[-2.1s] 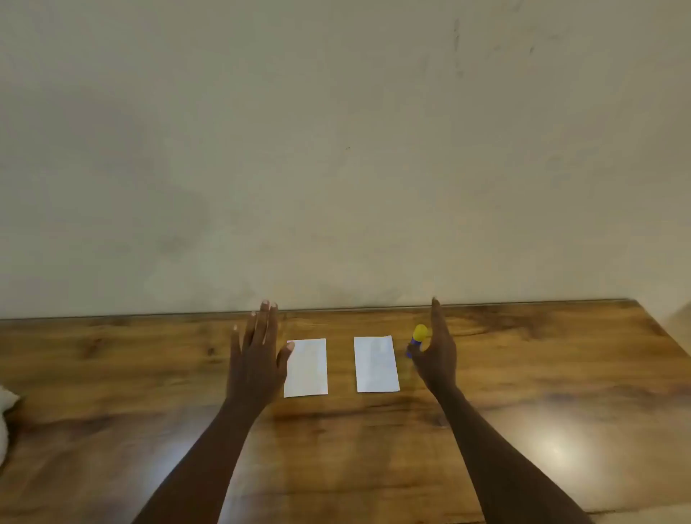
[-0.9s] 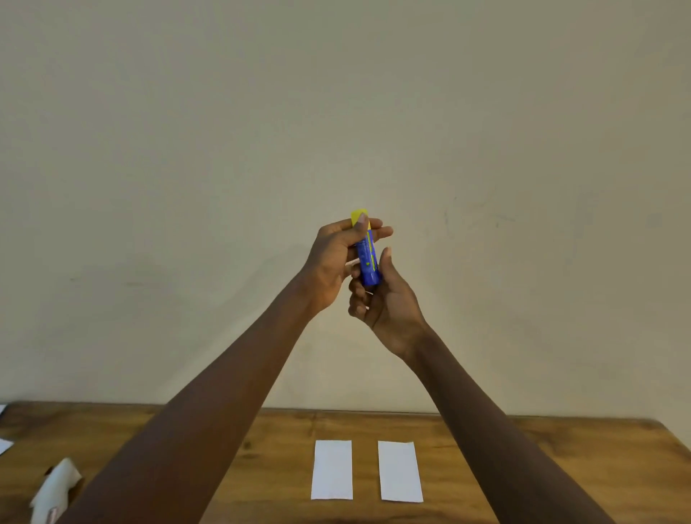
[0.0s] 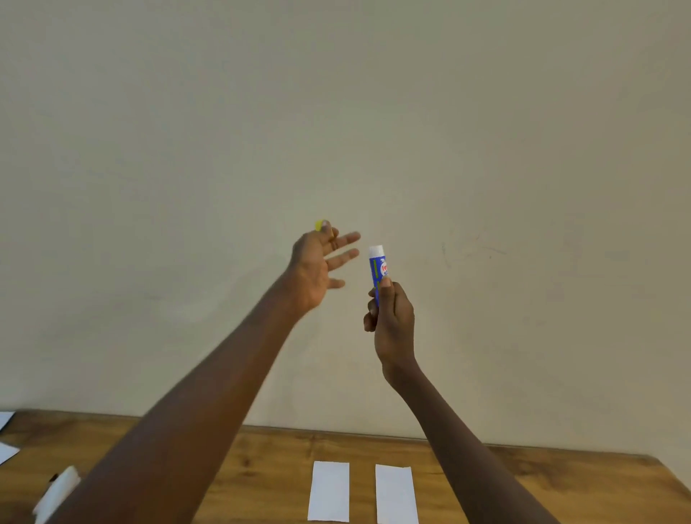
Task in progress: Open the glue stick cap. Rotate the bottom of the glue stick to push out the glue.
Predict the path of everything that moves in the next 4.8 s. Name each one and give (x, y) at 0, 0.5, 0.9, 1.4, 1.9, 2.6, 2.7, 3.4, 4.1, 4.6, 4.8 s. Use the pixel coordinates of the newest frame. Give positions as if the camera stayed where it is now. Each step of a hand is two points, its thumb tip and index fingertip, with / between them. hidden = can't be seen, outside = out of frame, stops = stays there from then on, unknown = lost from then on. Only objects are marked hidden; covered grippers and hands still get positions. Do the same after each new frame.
blue glue stick: (379, 274) (369, 250) (386, 249) (389, 242) (385, 238) stops
yellow glue stick cap: (321, 226) (342, 225) (348, 220) (350, 216) (349, 209) stops
left hand: (335, 220)/(348, 235) (390, 230)/(371, 225) (389, 235)/(369, 222) (391, 225)/(368, 219) (385, 218)/(369, 211) stops
right hand: (382, 276)/(365, 296) (366, 272)/(368, 279) (392, 262)/(379, 271) (392, 257)/(379, 259) (395, 251)/(377, 269) (387, 251)/(383, 264) (391, 253)/(382, 270) (387, 255)/(380, 269) (388, 248)/(380, 258) (388, 254)/(378, 268) (400, 249)/(376, 264)

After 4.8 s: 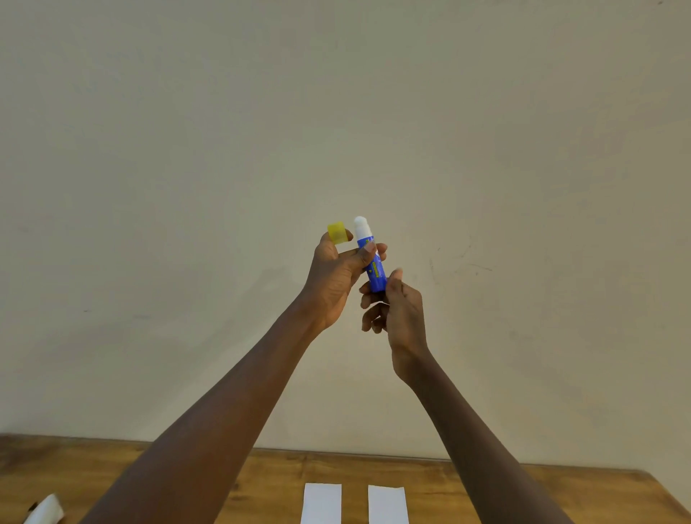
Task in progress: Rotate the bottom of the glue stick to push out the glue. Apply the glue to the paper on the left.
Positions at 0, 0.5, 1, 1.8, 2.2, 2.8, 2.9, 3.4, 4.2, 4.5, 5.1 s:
blue glue stick: (369, 255) (371, 255) (369, 268) (342, 342) (343, 443) (343, 476) (339, 484) (340, 473) (327, 492) (325, 497) (336, 487)
yellow glue stick cap: (337, 232) (338, 234) (339, 247) (317, 325) (295, 424) (288, 465) (287, 467) (283, 488) stops
small white paper: (322, 506) (322, 506) (322, 506) (322, 506) (322, 506) (322, 506) (315, 501) (319, 496) (314, 490) stops
left hand: (371, 242)/(356, 232) (373, 244)/(359, 234) (372, 259)/(359, 250) (344, 336)/(332, 331) (315, 445)/(303, 431) (304, 490)/(288, 463) (305, 491)/(287, 465) (314, 508)/(275, 476) (317, 507)/(266, 465) (314, 507)/(265, 463) (318, 508)/(272, 462)
right hand: (385, 269)/(363, 283) (375, 273)/(361, 285) (368, 286)/(365, 291) (340, 354)/(356, 334) (334, 458)/(332, 441) (316, 507)/(330, 484) (310, 516)/(325, 488) (317, 507)/(330, 472) (312, 495)/(313, 493) (310, 501)/(312, 504) (320, 493)/(327, 492)

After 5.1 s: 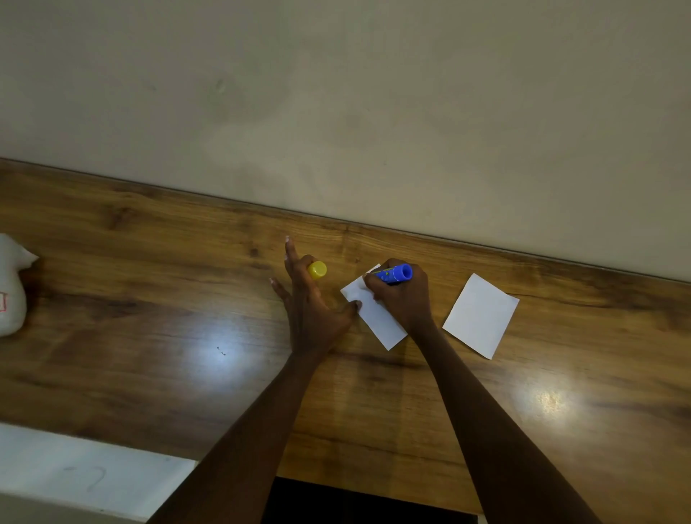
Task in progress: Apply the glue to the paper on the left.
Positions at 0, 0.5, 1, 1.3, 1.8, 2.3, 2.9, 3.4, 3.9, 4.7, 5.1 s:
blue glue stick: (391, 276) (407, 265) (412, 287) (385, 309) (382, 295) (378, 282) (385, 279) (434, 275) (441, 295) (390, 254) (403, 281)
yellow glue stick cap: (317, 269) (318, 271) (320, 273) (319, 273) (318, 274) (317, 275) (313, 275) (317, 276) (323, 277) (334, 280) (336, 280)
small white paper: (379, 310) (379, 310) (379, 310) (368, 298) (367, 310) (365, 308) (365, 308) (365, 308) (376, 304) (395, 318) (389, 321)
left hand: (364, 296)/(300, 238) (364, 296)/(300, 238) (364, 298)/(293, 240) (359, 296)/(298, 241) (359, 301)/(303, 239) (361, 300)/(297, 241) (357, 301)/(296, 241) (360, 301)/(305, 242) (364, 302)/(309, 241) (379, 306)/(325, 244) (378, 307)/(330, 251)
right hand: (368, 277)/(379, 281) (387, 263)/(394, 269) (390, 274)/(404, 260) (367, 319)/(377, 284) (390, 311)/(356, 281) (362, 277)/(360, 278) (368, 274)/(374, 273) (414, 265)/(426, 254) (383, 295)/(437, 278) (384, 292)/(379, 249) (394, 280)/(396, 277)

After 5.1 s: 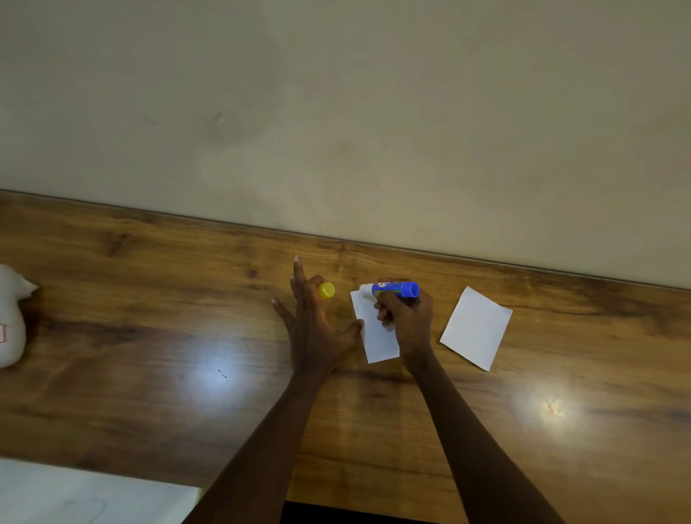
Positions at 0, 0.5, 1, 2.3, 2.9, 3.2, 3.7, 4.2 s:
blue glue stick: (391, 290) (378, 291) (419, 282) (391, 303) (397, 264) (386, 292) (373, 303) (390, 298)
small white paper: (378, 327) (378, 327) (378, 327) (365, 315) (370, 321) stops
right hand: (382, 289)/(384, 286) (364, 291)/(368, 294) (404, 279)/(412, 284) (386, 308)/(392, 293) (394, 264)/(399, 258) (381, 291)/(387, 286) (361, 300)/(365, 295) (377, 295)/(382, 294)

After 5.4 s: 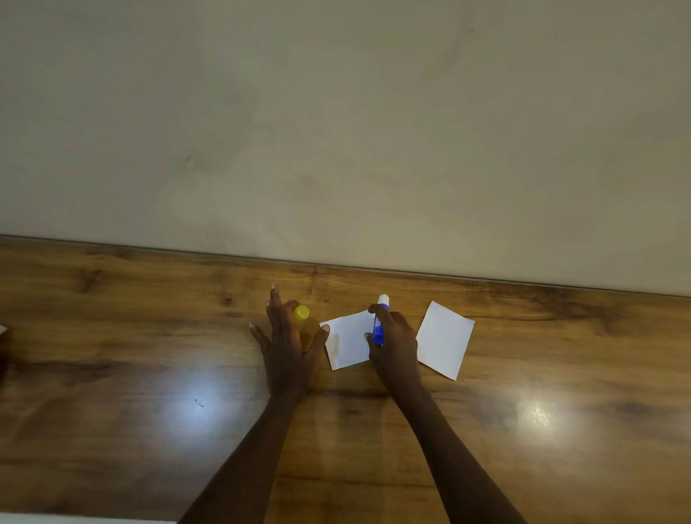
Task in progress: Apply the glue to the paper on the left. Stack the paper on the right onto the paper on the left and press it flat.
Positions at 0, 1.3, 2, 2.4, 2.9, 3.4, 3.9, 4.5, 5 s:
blue glue stick: (381, 322) (584, 335) (570, 353) (549, 367) stops
yellow glue stick cap: (301, 312) (525, 325) (517, 348) (523, 349) (530, 351) stops
small white paper: (444, 339) (444, 339) (444, 339) (444, 339) (443, 338) (442, 297) (371, 324) (361, 334) (359, 339)
left hand: (329, 319)/(293, 289) (554, 330)/(512, 288) (545, 370)/(507, 337) (447, 313)/(438, 285) (420, 321)/(415, 294) (380, 300)/(368, 280) (314, 330)/(309, 313) (331, 341)/(319, 319) (341, 348)/(326, 323)
right hand: (367, 338)/(371, 305) (574, 342)/(584, 330) (560, 364)/(575, 336) (500, 340)/(506, 318) (458, 326)/(467, 303) (458, 286)/(460, 287) (386, 326)/(395, 314) (376, 335)/(388, 323) (372, 339)/(391, 321)

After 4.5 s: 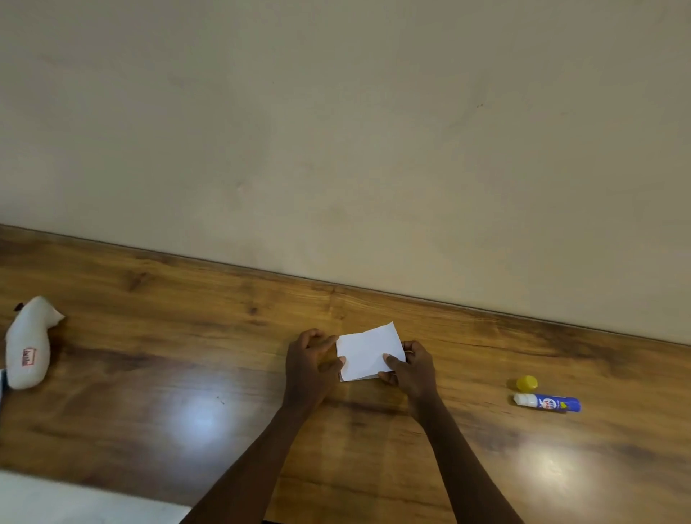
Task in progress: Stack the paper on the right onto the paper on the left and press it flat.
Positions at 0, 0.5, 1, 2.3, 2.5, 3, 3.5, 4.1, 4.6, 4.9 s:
small white paper: (369, 352) (367, 356) (372, 356) (372, 356) (372, 356) (372, 356) (375, 357) (377, 347) (411, 324) (409, 327)
left hand: (341, 357)/(331, 335) (350, 365)/(337, 340) (350, 364)/(336, 340) (353, 364)/(340, 340) (340, 356)/(339, 342) (336, 359)/(337, 339) (347, 359)/(338, 339) (346, 353)/(336, 333) (375, 355)/(363, 330) (377, 357)/(366, 332)
right hand: (383, 355)/(395, 345) (379, 358)/(398, 343) (370, 360)/(367, 333) (340, 418)/(345, 390) (346, 397)/(345, 382) (388, 347)/(388, 325) (391, 341)/(401, 327) (400, 335)/(400, 330) (412, 345)/(428, 339) (429, 353)/(444, 341)

